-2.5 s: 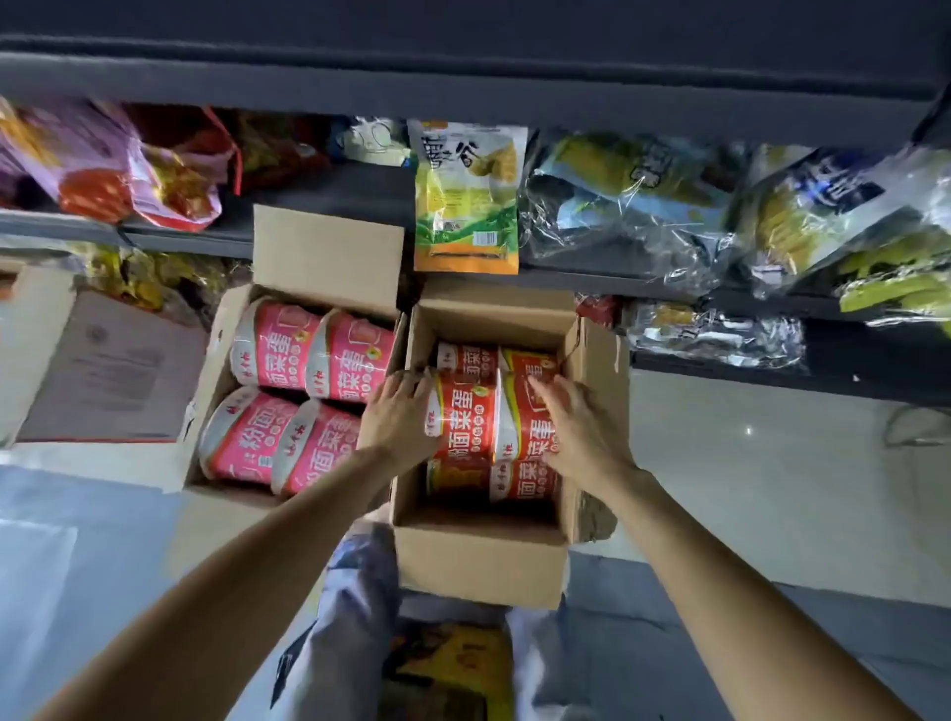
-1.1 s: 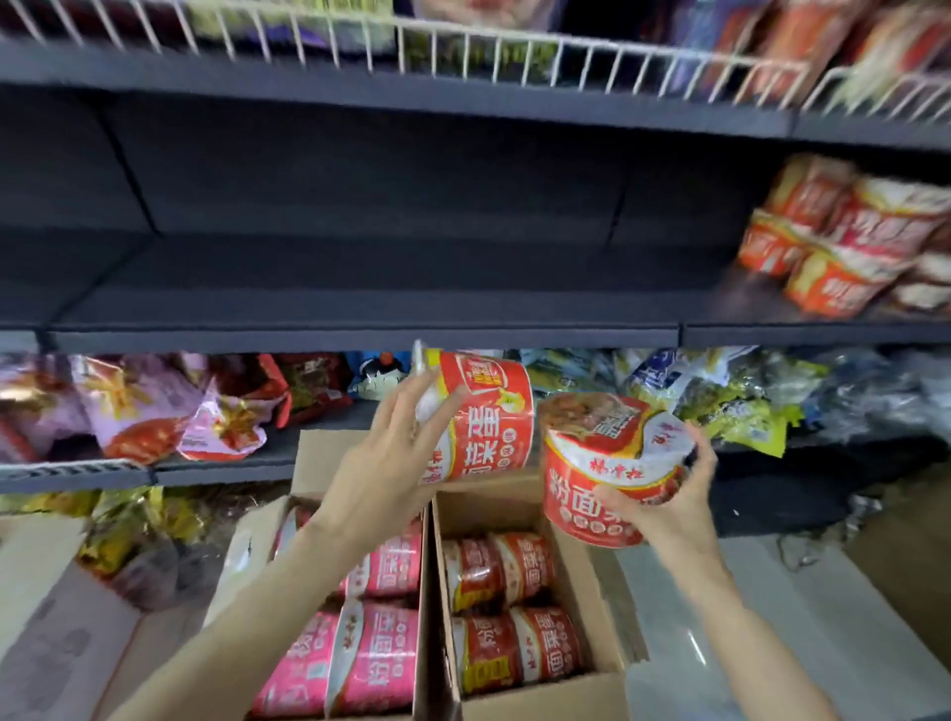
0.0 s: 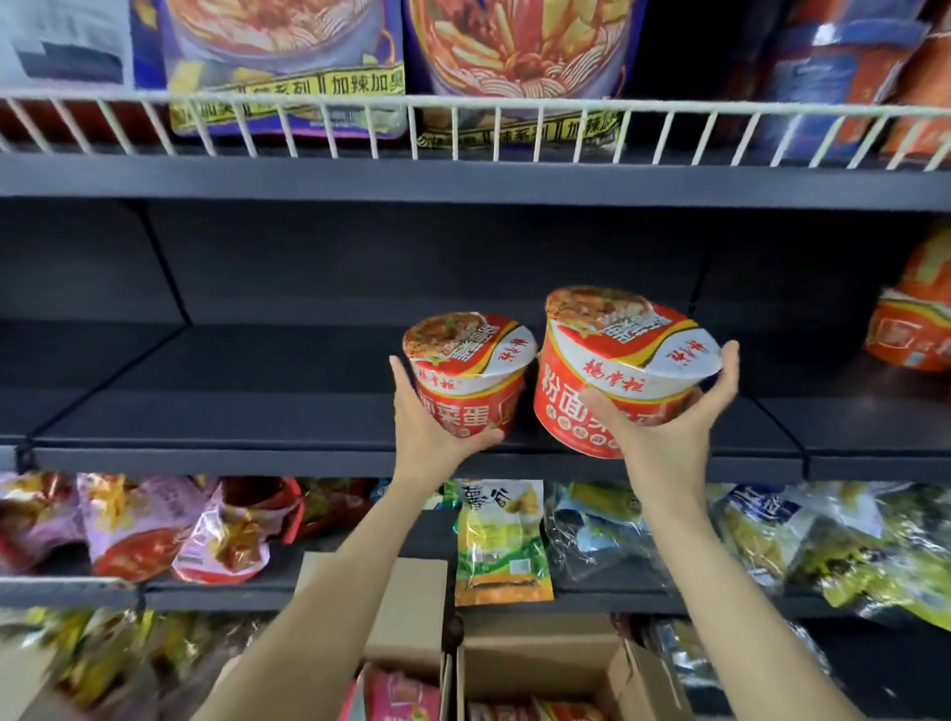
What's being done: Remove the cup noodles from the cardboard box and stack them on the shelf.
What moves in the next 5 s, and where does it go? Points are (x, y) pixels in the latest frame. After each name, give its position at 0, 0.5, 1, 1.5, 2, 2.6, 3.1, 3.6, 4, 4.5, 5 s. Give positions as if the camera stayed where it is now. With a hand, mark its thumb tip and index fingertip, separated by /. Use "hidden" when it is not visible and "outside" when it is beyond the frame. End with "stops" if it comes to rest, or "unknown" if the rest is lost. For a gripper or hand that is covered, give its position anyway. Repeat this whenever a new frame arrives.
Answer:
red noodle cup: (468, 375) (414, 407) (324, 330) stops
red noodle cup: (621, 372) (429, 305) (303, 258) stops
pink noodle cup: (404, 697) (404, 697) (404, 697) (404, 697) (404, 697) outside (471, 671) (450, 669) (539, 662) (656, 378) (695, 403)
pink noodle cup: (358, 699) (358, 699) (358, 699) (358, 699) (358, 699) outside outside (330, 715) (302, 716) (499, 414) (669, 309)
left hand: (508, 424)/(393, 351) (457, 423)/(357, 353) (313, 340)/(265, 302) (300, 430)/(308, 402) outside outside/(299, 695) (326, 717)/(283, 679) outside/(320, 665) outside/(304, 661) (506, 499)/(525, 412) (639, 393)/(726, 359)
right hand: (584, 395)/(725, 334) (383, 315)/(491, 262) (302, 343)/(317, 296) (393, 476)/(383, 451) outside outside/(354, 650) (436, 704)/(507, 617) (420, 703)/(494, 604) outside/(594, 585) (624, 405)/(727, 348) (643, 423)/(812, 290)

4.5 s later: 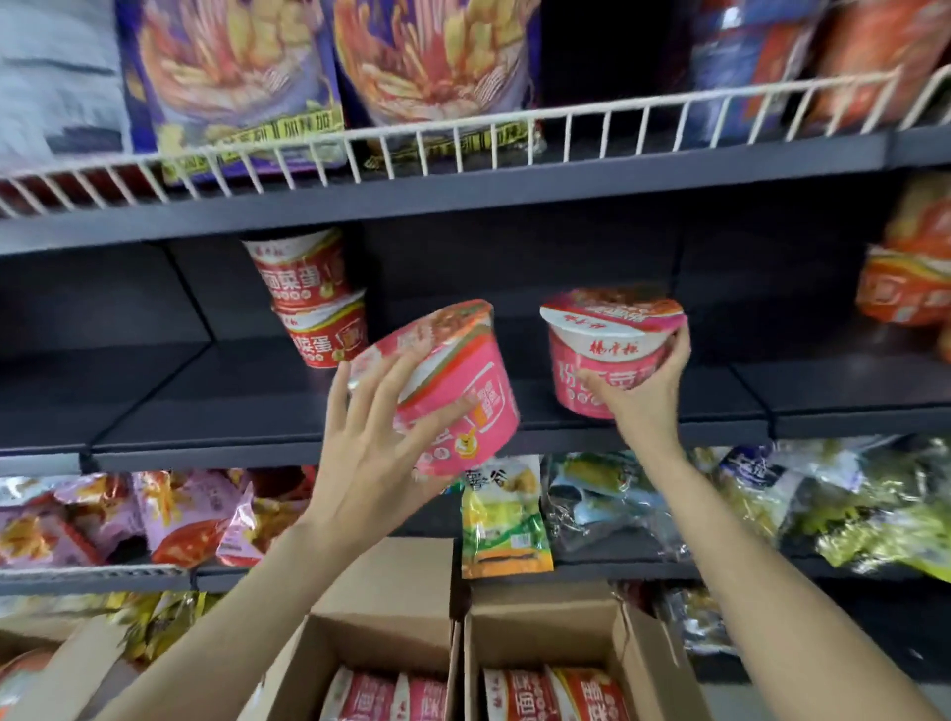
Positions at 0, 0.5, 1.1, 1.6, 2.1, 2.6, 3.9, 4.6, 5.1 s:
pink noodle cup: (611, 351) (619, 368) (601, 347) (641, 312) (631, 306) stops
pink noodle cup: (441, 389) (594, 287) (616, 266) (652, 242) (644, 239) stops
pink noodle cup: hidden hidden hidden hidden hidden outside (565, 360) (518, 395) (534, 352)
pink noodle cup: hidden hidden hidden hidden hidden outside (340, 454) (479, 336) (537, 274)
left hand: (460, 462)/(460, 386) (580, 365)/(640, 328) (595, 335)/(535, 287) (634, 297)/(597, 281) (574, 377)/(581, 356) outside (386, 508)/(345, 422) (435, 369)/(497, 348) (522, 337)/(464, 310)
right hand: (576, 377)/(672, 318) (572, 390)/(702, 260) (600, 285)/(685, 220) (650, 325)/(684, 265) (627, 379)/(623, 358) outside/(359, 693) (499, 400)/(594, 321) (461, 409)/(537, 270) (507, 305)/(592, 259)

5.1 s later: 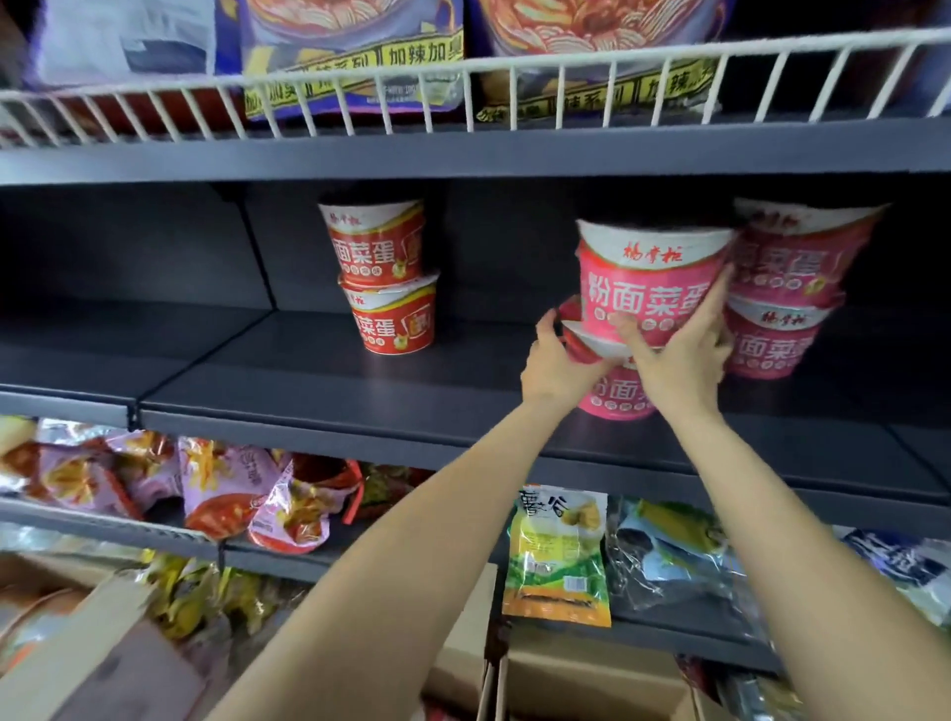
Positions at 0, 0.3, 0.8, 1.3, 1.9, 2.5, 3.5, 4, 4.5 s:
pink noodle cup: (612, 372) (638, 329) stops
pink noodle cup: (651, 279) (655, 245) hidden hidden hidden hidden (642, 249) stops
pink noodle cup: outside outside outside outside (376, 710) (477, 629) (604, 422) (602, 391) (586, 389)
pink noodle cup: outside outside outside outside outside outside (355, 534) (532, 325) (628, 289)
left hand: (622, 354)/(549, 313) (623, 331)/(596, 306) (336, 662)/(352, 613) outside outside/(259, 708) outside/(364, 716) (301, 467)/(321, 446) (511, 286)/(525, 265) (579, 349)/(525, 297)
right hand: (613, 312)/(729, 268) (652, 346)/(654, 300) (445, 641)/(431, 638) outside/(421, 688) outside/(397, 632) (446, 708)/(525, 615) (565, 469)/(703, 381) (519, 431)/(657, 278) (595, 346)/(710, 269)

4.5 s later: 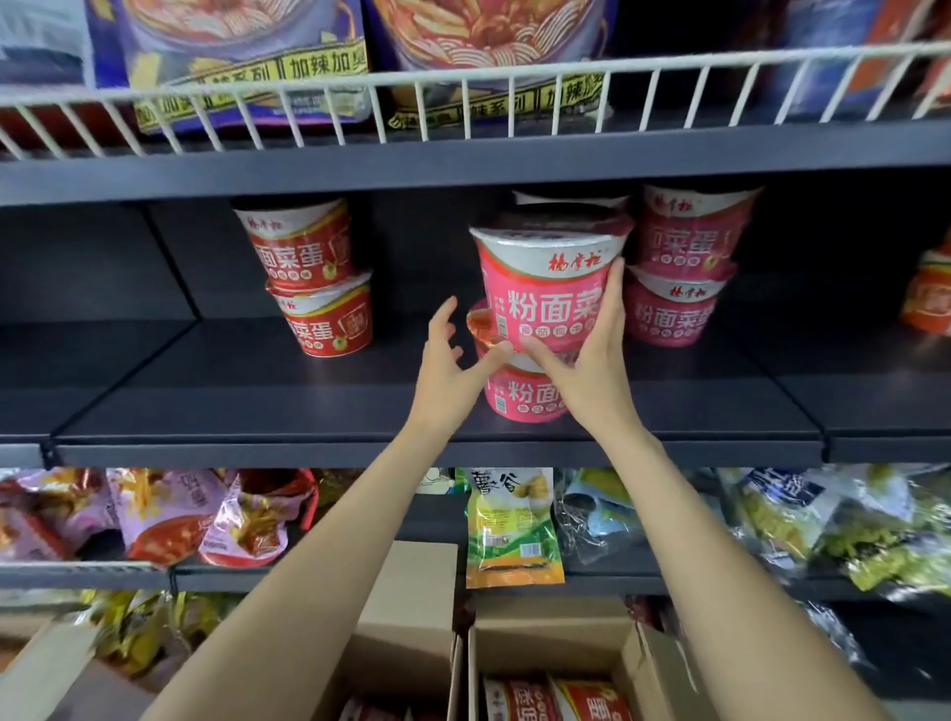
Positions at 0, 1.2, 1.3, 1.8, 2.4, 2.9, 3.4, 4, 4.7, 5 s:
pink noodle cup: (523, 375) (596, 374) stops
pink noodle cup: (550, 282) (620, 277) stops
pink noodle cup: outside outside outside outside (360, 671) (386, 642) (385, 555) (383, 333) (413, 343) (426, 341)
pink noodle cup: outside outside outside outside outside outside (215, 700) (254, 415) (429, 258) (433, 253)
left hand: (511, 341)/(458, 294) (269, 709)/(266, 664) outside/(226, 712) outside outside/(324, 713) outside (177, 644)/(203, 614) (222, 333)/(240, 323) (412, 284)/(372, 238) (418, 303)/(385, 279)
right hand: (525, 336)/(620, 258) (376, 714)/(370, 692) outside outside outside/(392, 634) (374, 690)/(427, 600) (347, 633)/(471, 480) (344, 418)/(425, 319) (392, 319)/(461, 223) (437, 342)/(442, 260)

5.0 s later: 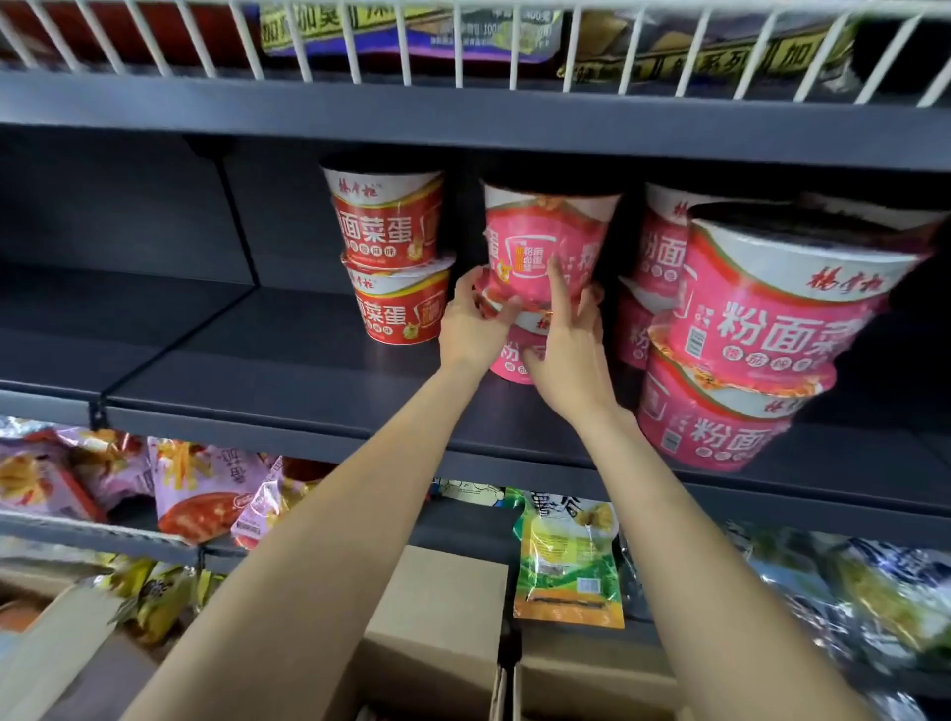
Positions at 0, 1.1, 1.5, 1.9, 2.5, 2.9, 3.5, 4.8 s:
pink noodle cup: (523, 342) hidden hidden hidden hidden (485, 358) stops
pink noodle cup: (545, 242) hidden hidden hidden hidden (484, 329) stops
pink noodle cup: hidden outside outside outside (350, 716) (447, 447) (547, 407) (547, 407)
left hand: (517, 297)/(479, 265) outside/(282, 717) outside outside outside/(268, 702) (425, 525)/(359, 436) (373, 502)/(381, 474) (307, 708)/(310, 681)
right hand: (531, 344)/(557, 251) outside outside outside/(369, 697) outside/(406, 669) (413, 543)/(522, 428) (493, 554)/(485, 521) outside

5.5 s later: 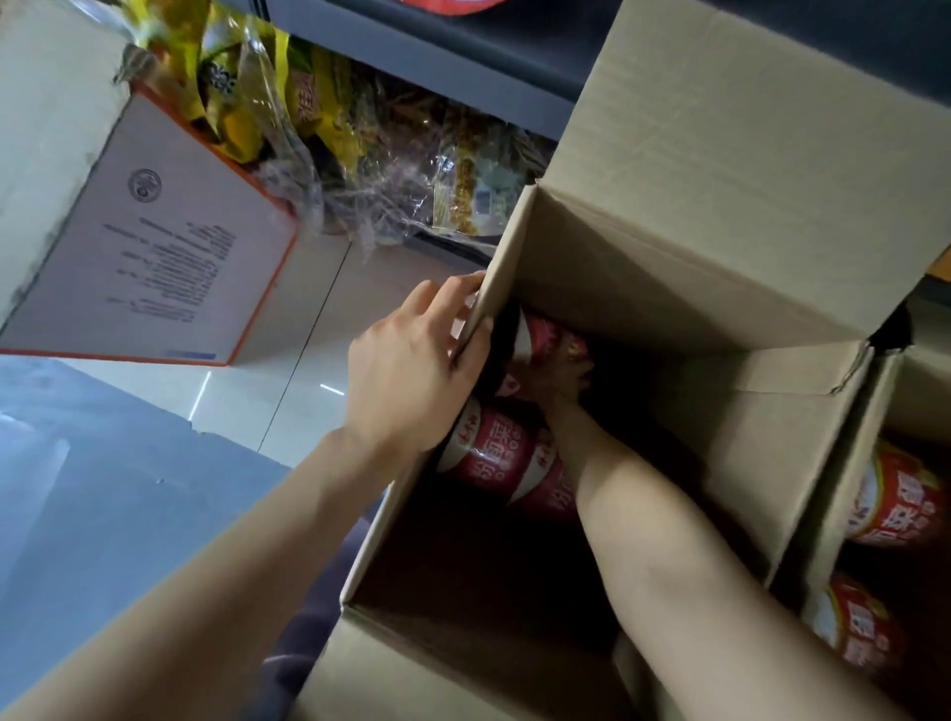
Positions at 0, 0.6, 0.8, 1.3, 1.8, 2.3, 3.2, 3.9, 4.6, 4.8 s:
pink noodle cup: (538, 357) (886, 398) hidden hidden hidden hidden hidden hidden hidden hidden
pink noodle cup: (545, 479) (545, 479) (545, 479) (545, 479) (545, 479) (545, 479) (597, 448) hidden hidden hidden
left hand: (482, 315)/(483, 274) (653, 466)/(636, 315) unknown

